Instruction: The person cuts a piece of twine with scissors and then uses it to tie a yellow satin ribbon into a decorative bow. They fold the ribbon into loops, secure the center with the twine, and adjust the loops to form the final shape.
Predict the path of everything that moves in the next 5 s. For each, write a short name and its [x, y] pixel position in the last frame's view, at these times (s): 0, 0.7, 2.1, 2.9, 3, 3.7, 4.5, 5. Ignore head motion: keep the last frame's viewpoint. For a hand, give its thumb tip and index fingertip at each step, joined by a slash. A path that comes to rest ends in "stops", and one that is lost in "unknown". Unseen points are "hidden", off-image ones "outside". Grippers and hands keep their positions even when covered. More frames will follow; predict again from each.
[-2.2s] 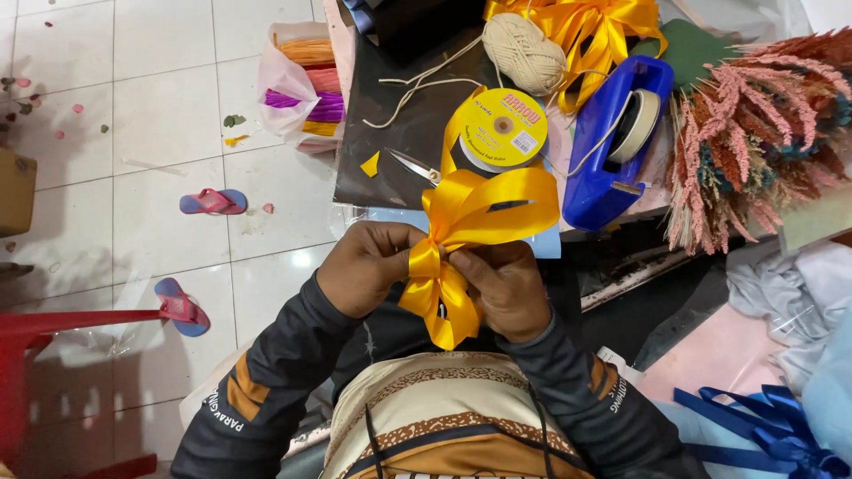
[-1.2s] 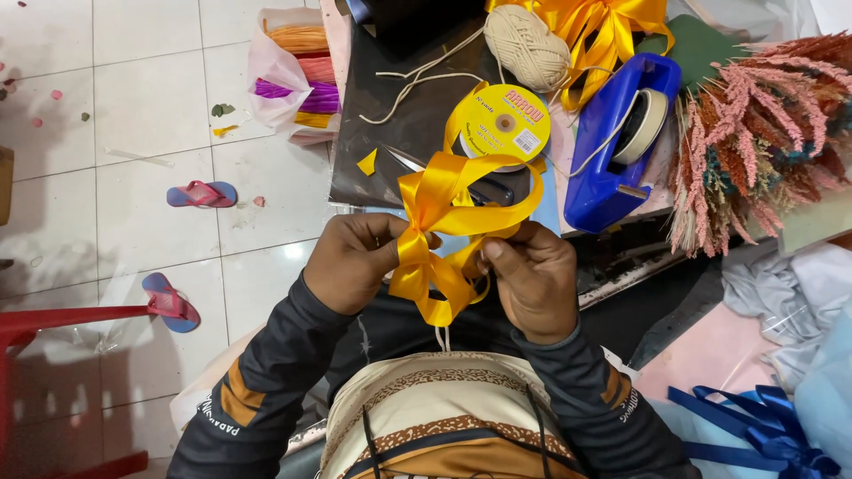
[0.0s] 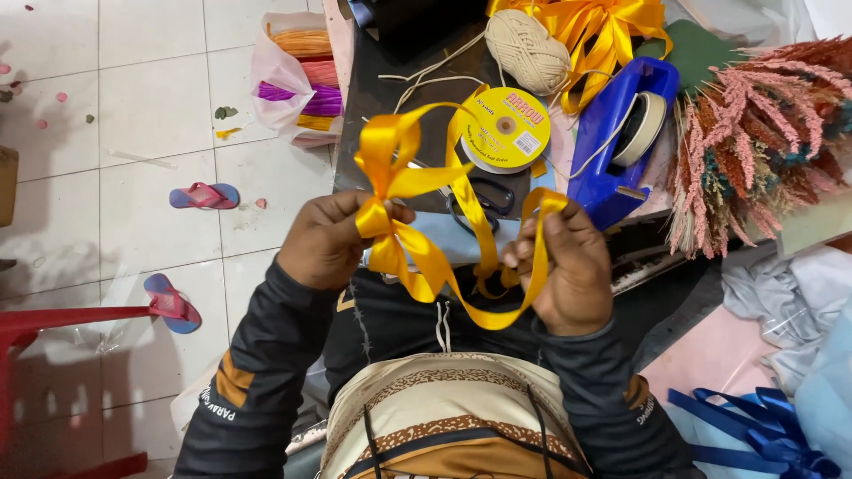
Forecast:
yellow satin ribbon bow: [386, 210] [459, 243] [445, 243] [399, 215] [402, 218] [405, 243] [229, 182] [404, 248]
left hand: [383, 205]/[397, 206] [460, 243]/[463, 239] [449, 256]/[446, 254] [392, 215]/[407, 215] [390, 215]/[407, 216] [399, 257]/[405, 257] [215, 191]/[241, 190] [394, 244]/[401, 245]
right hand: [551, 216]/[550, 213] [476, 247]/[475, 239] [464, 250]/[451, 244] [482, 271]/[478, 267] [474, 277]/[468, 291] [444, 261]/[474, 225] [586, 242]/[597, 236] [482, 249]/[474, 255]

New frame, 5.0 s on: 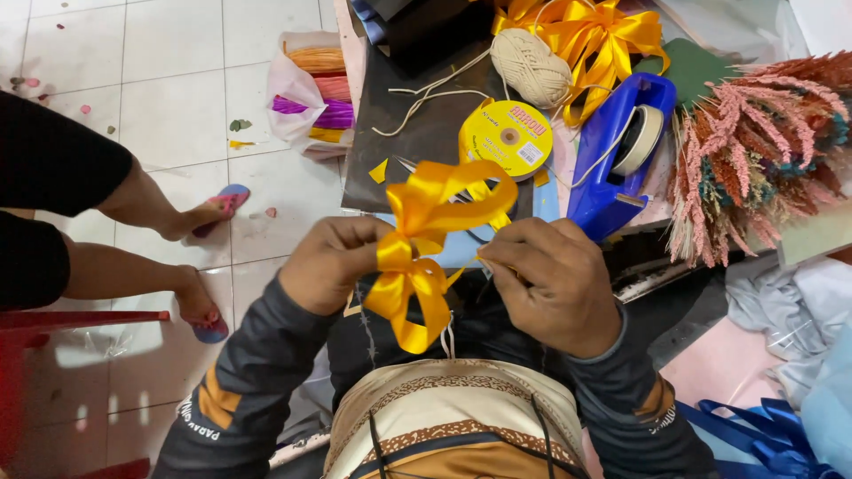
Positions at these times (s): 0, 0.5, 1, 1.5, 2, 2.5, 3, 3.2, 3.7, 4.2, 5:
yellow satin ribbon bow: [410, 250] [429, 249] [444, 257] [444, 255] [446, 257] [438, 258] [461, 265] stops
left hand: [400, 247]/[407, 248] [421, 251]/[435, 251] [443, 257]/[453, 260] [439, 250]/[449, 252] [445, 256]/[450, 259] [438, 266]/[440, 267] [460, 272]/[464, 273] [457, 266]/[459, 265] [450, 259]/[450, 253] [452, 259]/[449, 254] [452, 266]/[452, 268]
right hand: [485, 251]/[477, 256] [517, 248]/[517, 279] [468, 266]/[458, 277] [478, 294]/[470, 298] [489, 275]/[482, 269] [504, 261]/[510, 250] [488, 258]/[486, 254] [484, 255]/[485, 251] [483, 255]/[484, 259] [477, 253]/[486, 252] [461, 286]/[468, 281]

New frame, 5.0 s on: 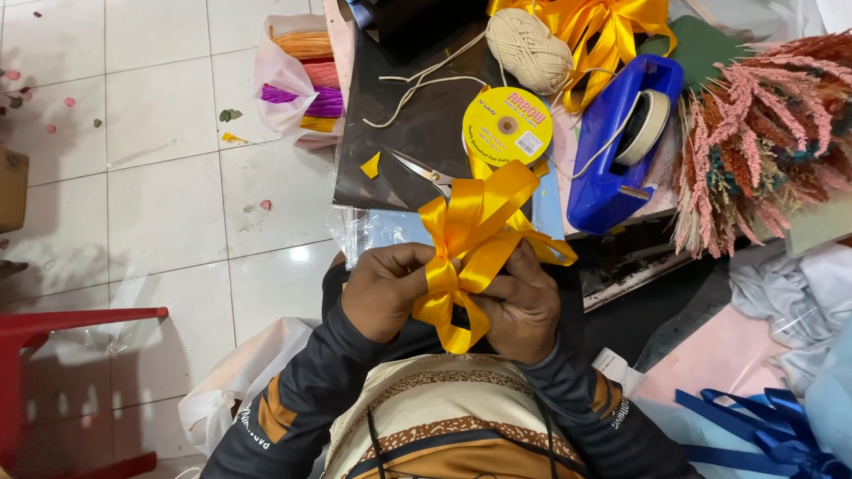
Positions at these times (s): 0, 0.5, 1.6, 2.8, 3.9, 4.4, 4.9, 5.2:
yellow satin ribbon bow: [451, 259] [447, 256] [454, 257] [403, 235] [17, 54] [45, 119] [83, 207] [431, 269]
yellow ribbon spool: [507, 126] [507, 126] [507, 126] [507, 126] [507, 126] [507, 143] [517, 144] [526, 209]
left hand: [447, 264]/[448, 266] [447, 265]/[442, 257] [452, 269]/[445, 256] [405, 243]/[406, 247] unknown
right hand: [457, 287]/[464, 282] [481, 265]/[471, 271] [470, 258]/[473, 261] [479, 293]/[468, 275] [533, 241]/[534, 232] [507, 141]/[541, 105] [520, 147]/[563, 95] [539, 214]/[596, 123]

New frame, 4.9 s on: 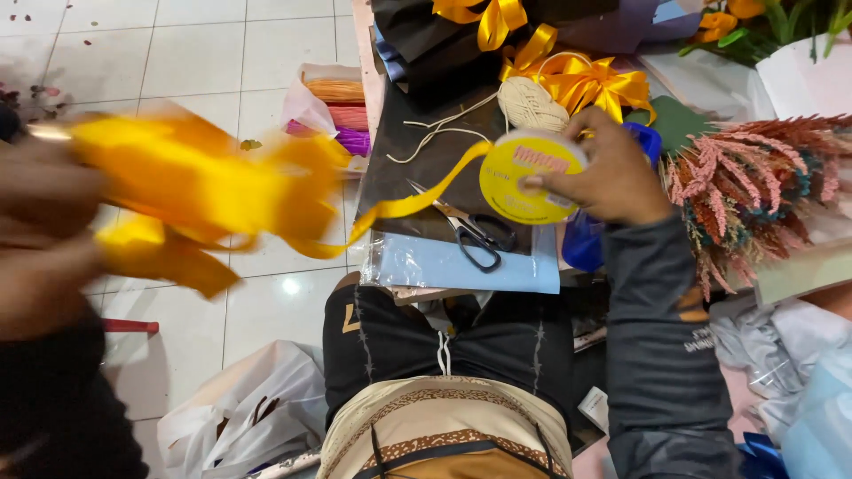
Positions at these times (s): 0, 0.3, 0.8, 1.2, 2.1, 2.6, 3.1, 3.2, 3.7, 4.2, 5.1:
yellow satin ribbon bow: [193, 186] [461, 267] [333, 250] [52, 260] [312, 124] [247, 107] [398, 184] [399, 197] [338, 157] [330, 164] [470, 274]
yellow ribbon spool: [532, 177] [550, 210] [559, 224] [680, 116] [578, 169] stops
left hand: [225, 278]/[237, 210] [412, 284]/[426, 284] [288, 260]/[295, 259] [165, 259]/[171, 238] [317, 141]/[323, 144] [236, 104]/[252, 109] [394, 203]/[403, 198] [397, 215]/[408, 209] [334, 176]/[340, 174] [323, 180]/[333, 177] [467, 288]/[475, 287]
right hand: [532, 184]/[570, 144] [553, 230]/[600, 160] [544, 246]/[590, 187] [672, 128]/[690, 92] [444, 296]/[434, 277] [611, 246]/[602, 254] [440, 287]/[431, 209] [436, 290]/[418, 228] [483, 325]/[476, 314] [595, 265]/[563, 245] [519, 260]/[509, 262]

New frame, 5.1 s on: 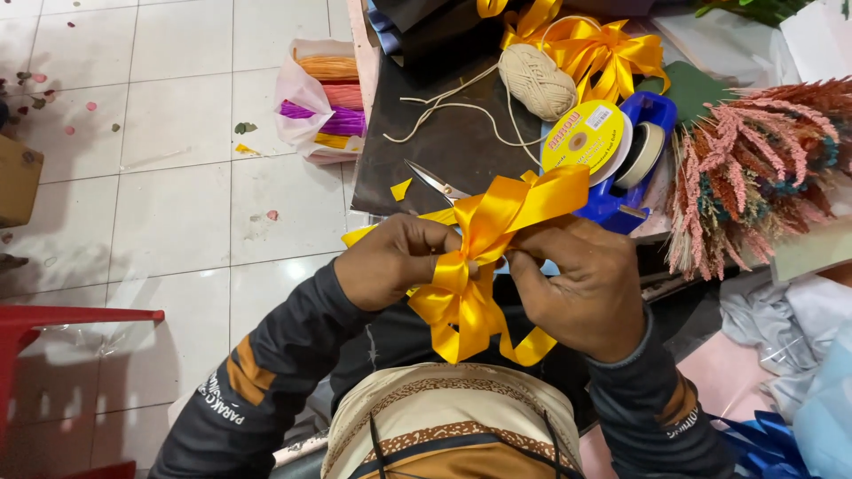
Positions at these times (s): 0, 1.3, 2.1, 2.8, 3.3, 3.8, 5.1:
yellow satin ribbon bow: [469, 259] [470, 255] [462, 252] [390, 228] [339, 195] [295, 199] [344, 152]
black-handled scissors: [447, 192] [447, 192] [447, 192] [447, 192] [447, 192] hidden [469, 204]
left hand: [467, 274]/[475, 273] [472, 262]/[473, 253] [462, 266]/[462, 258] [396, 240]/[403, 242] [346, 213]/[364, 223] [296, 213]/[311, 238] [315, 133]/[330, 158]
right hand: [520, 244]/[510, 247] [492, 260]/[493, 260] [475, 260]/[471, 255] [473, 267]/[456, 237] [434, 289]/[463, 245] [442, 198]/[416, 183] [488, 229]/[495, 210]

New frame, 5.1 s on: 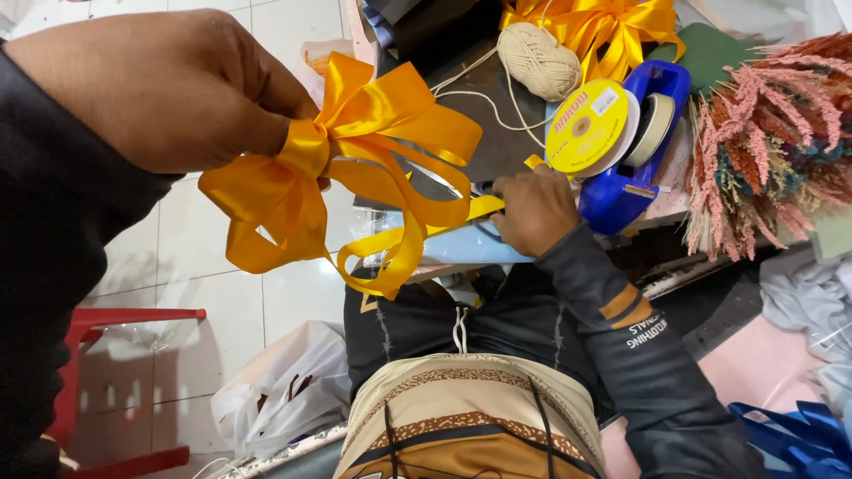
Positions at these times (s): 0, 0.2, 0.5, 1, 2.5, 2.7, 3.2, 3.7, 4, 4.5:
yellow satin ribbon bow: [322, 146] [319, 135] [317, 126] [331, 108] [369, 95] [371, 91] [368, 82] [367, 81] [364, 88] [368, 98]
black-handled scissors: [477, 190] [480, 187] [483, 188] [508, 182] [477, 185] [475, 184] [479, 178] [478, 171] [482, 173] [487, 180]
left hand: [288, 130]/[311, 154] [280, 121]/[311, 149] [286, 117]/[318, 144] [302, 104]/[343, 131] [345, 85]/[367, 105] [347, 79]/[371, 95] [342, 77]/[371, 100] [355, 74]/[375, 93] [341, 86]/[377, 113] [338, 94]/[379, 121]
right hand: [498, 215]/[504, 195] [515, 207]/[505, 188] [521, 226]/[502, 183] [545, 205]/[541, 166] [512, 226]/[512, 171] [511, 222]/[510, 172] [513, 218]/[518, 175] [498, 222]/[511, 162] [497, 223]/[509, 161] [496, 210]/[503, 150]

